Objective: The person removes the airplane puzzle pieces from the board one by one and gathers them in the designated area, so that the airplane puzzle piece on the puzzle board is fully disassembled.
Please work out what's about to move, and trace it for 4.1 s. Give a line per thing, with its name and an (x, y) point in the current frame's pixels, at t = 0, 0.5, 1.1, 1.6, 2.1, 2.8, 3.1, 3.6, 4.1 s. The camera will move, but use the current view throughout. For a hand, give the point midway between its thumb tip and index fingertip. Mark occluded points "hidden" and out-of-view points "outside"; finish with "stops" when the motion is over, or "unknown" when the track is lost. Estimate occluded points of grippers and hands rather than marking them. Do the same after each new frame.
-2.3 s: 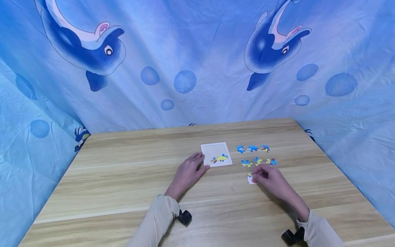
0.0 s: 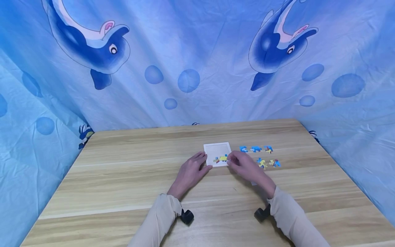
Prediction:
right hand: (225, 163) (220, 161) (216, 161) (215, 161) (215, 161) (215, 160) (215, 160) (216, 159) (223, 158)

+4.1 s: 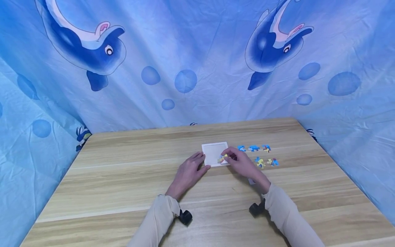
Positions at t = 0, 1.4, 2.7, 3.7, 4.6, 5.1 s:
yellow and white puzzle piece with red markings: (223, 159) (250, 163) (266, 175) stops
right hand: (221, 158) (247, 162) (265, 173) (264, 179) (264, 169) (254, 164)

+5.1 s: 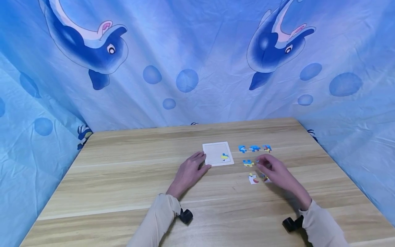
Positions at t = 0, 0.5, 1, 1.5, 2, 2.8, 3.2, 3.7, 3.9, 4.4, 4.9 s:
blue, yellow and white corner puzzle piece: (225, 158) (225, 158) (225, 158) (225, 158) (225, 158) (225, 157) (225, 157) (225, 157) (225, 157) (230, 157) (239, 158)
right hand: (255, 164) (246, 162) (236, 160) (230, 159) (225, 158) (221, 158) (221, 157) (222, 155) (223, 155) (228, 155) (237, 157)

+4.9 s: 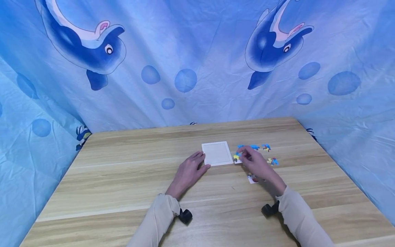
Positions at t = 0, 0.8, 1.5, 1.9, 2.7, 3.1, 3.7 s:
blue, yellow and white corner puzzle piece: (238, 158) (252, 161) (264, 165) (271, 167) (278, 173) stops
right hand: (236, 157) (251, 159) (263, 163) (271, 165) (279, 169) (277, 172) (277, 173)

